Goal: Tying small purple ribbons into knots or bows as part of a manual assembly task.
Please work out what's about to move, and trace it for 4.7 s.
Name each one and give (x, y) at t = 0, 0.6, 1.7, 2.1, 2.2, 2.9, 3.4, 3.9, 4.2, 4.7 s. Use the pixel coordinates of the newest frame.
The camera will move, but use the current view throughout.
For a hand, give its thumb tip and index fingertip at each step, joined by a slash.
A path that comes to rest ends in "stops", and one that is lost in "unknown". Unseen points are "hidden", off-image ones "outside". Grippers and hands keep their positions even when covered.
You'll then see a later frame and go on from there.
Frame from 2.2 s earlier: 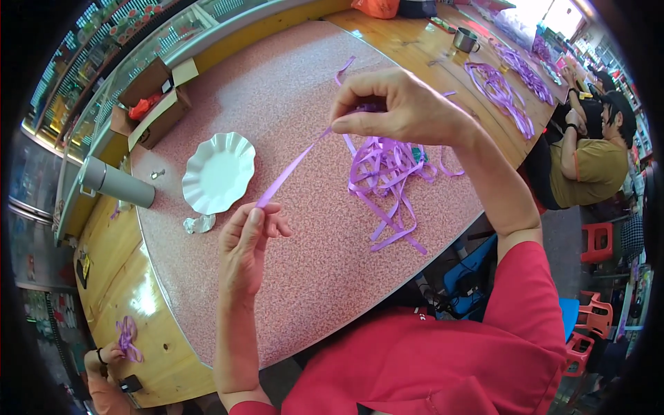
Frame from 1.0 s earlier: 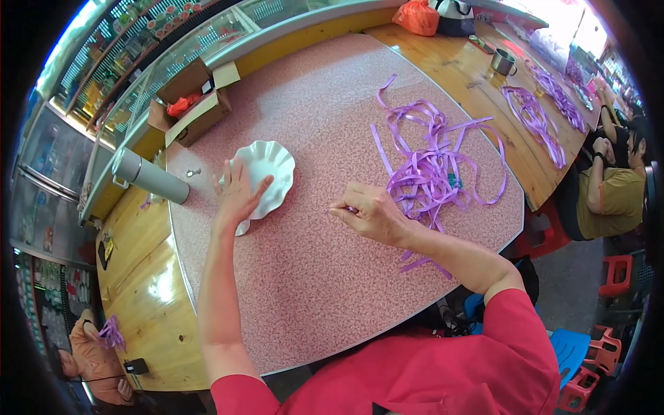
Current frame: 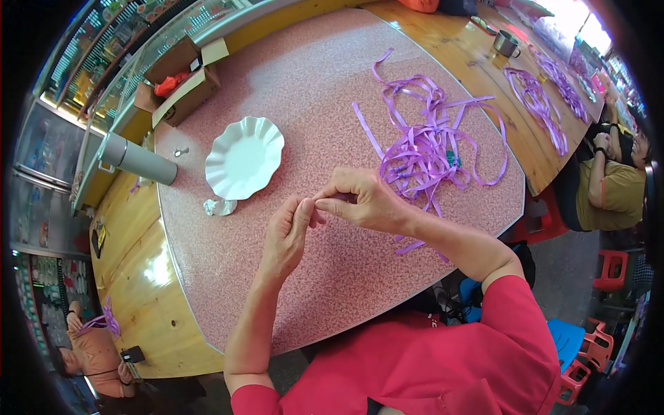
purple satin ribbon: (314, 201) (327, 203) (315, 215) stops
left hand: (310, 202)/(320, 214) (311, 227)/(309, 225) (321, 229)/(318, 225) (299, 219)/(301, 215) (298, 217)/(300, 214) (311, 228)/(309, 220) (309, 223)/(310, 216) (313, 223)/(307, 218) (316, 223)/(309, 218) (310, 226)/(304, 221)
right hand: (322, 207)/(318, 201) (323, 212)/(319, 203) (316, 210)/(323, 221) (318, 220)/(315, 215) (318, 224)/(315, 216) (322, 225)/(320, 217) (320, 219)/(322, 213) (320, 212)/(319, 219) stops

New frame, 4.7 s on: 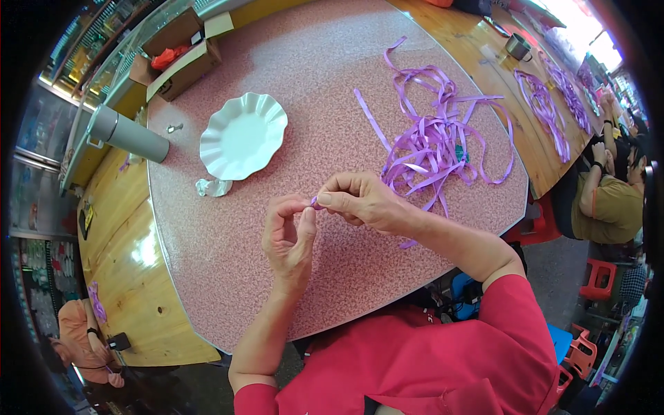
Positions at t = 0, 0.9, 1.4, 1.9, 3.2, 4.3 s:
purple satin ribbon: (315, 203) (315, 209) (317, 211) (342, 197) (347, 194) (384, 192)
left hand: (312, 213)/(306, 207) (305, 214)/(305, 211) (306, 213)/(308, 206) (315, 213)/(311, 208) (311, 209)/(313, 203) (273, 255)/(277, 268)
right hand: (322, 201)/(320, 206) (326, 215)/(323, 203) (327, 213)/(322, 206) (330, 209)/(327, 199) (330, 202)/(329, 196) (322, 253)/(323, 244)

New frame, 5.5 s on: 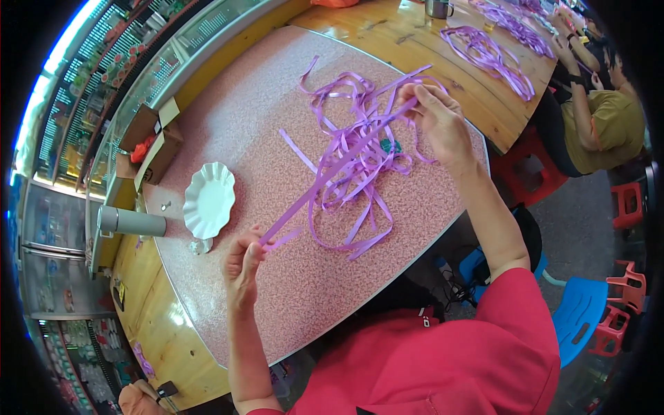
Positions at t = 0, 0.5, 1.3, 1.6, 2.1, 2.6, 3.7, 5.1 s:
purple satin ribbon: (337, 168) (337, 197) (336, 204) (337, 204) (337, 203) (337, 201) (335, 202) (345, 197)
left hand: (255, 241)/(261, 250) (244, 261)/(248, 269) (251, 258)/(258, 266) (256, 259)/(261, 266) (262, 258)/(265, 263) (260, 256)/(266, 259) (259, 256)/(265, 261) (264, 259)/(269, 264)
right hand: (422, 90)/(405, 87) (429, 122)/(425, 122) (416, 137)/(418, 134) stops

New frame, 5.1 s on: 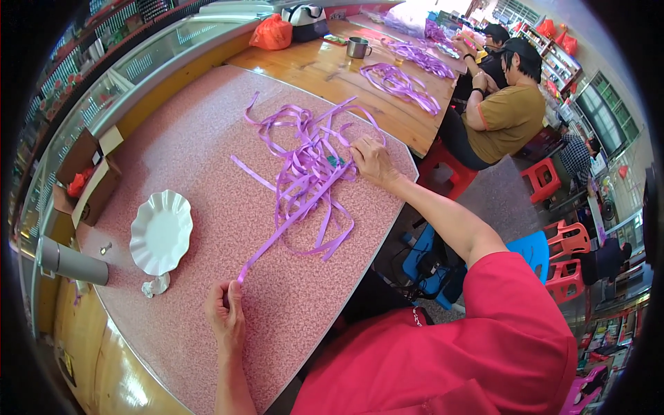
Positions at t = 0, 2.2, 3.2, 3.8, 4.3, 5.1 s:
purple satin ribbon: (303, 210) (306, 219) (284, 145) (289, 129) (275, 132) (248, 94)
left hand: (234, 284)/(238, 290) (242, 304)/(246, 313) (236, 169)/(248, 196) (250, 129)/(259, 163) (254, 155)/(244, 138) (218, 104)/(222, 117)
right hand: (354, 150)/(355, 148) (350, 163)/(351, 162) (295, 142)/(280, 132) (290, 126)/(282, 137) (272, 139)/(267, 138) (266, 87)/(262, 92)

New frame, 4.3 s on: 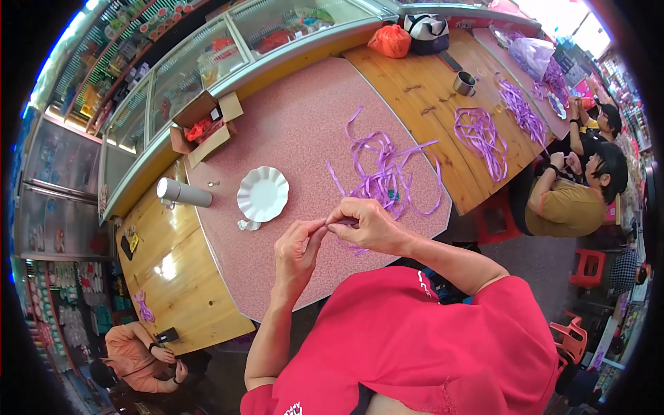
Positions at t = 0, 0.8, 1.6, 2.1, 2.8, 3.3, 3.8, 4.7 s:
purple satin ribbon: (337, 223) (328, 211) (347, 225) (348, 221) (350, 230) (341, 211) (342, 211) (330, 212)
left hand: (325, 232)/(324, 221) (314, 219)/(315, 220) (326, 216)/(322, 213) (325, 223)/(324, 220) (338, 221)/(337, 217) (320, 206)/(327, 205) (324, 211)/(325, 202) (325, 207)/(328, 206)
right hand: (334, 229)/(334, 223) (336, 211)/(336, 206) (337, 207)/(335, 210) (348, 203)/(347, 203) (336, 208)/(338, 216) (339, 215)/(337, 207) (338, 211)/(336, 203) (333, 209)/(331, 210)

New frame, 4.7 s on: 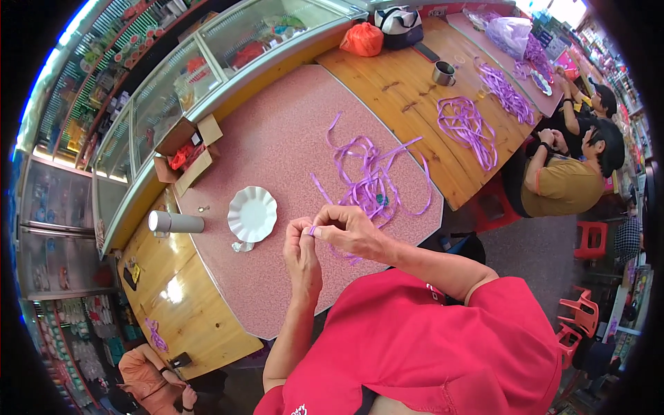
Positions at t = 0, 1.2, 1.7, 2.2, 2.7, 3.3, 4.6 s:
purple satin ribbon: (314, 231) (330, 238) (330, 240) (332, 240) (332, 241) (331, 242) (327, 247)
left hand: (309, 227)/(313, 226) (311, 223)/(312, 224) (316, 224)/(309, 221) (320, 229)/(313, 225) (322, 229)/(315, 229) (325, 234)/(319, 232) (312, 243)/(310, 249)
right hand: (317, 229)/(316, 230) (318, 218)/(319, 222) (322, 214)/(321, 221) (328, 225)/(325, 223) (331, 227)/(329, 222) (329, 229)/(326, 227) (327, 241)/(327, 237)

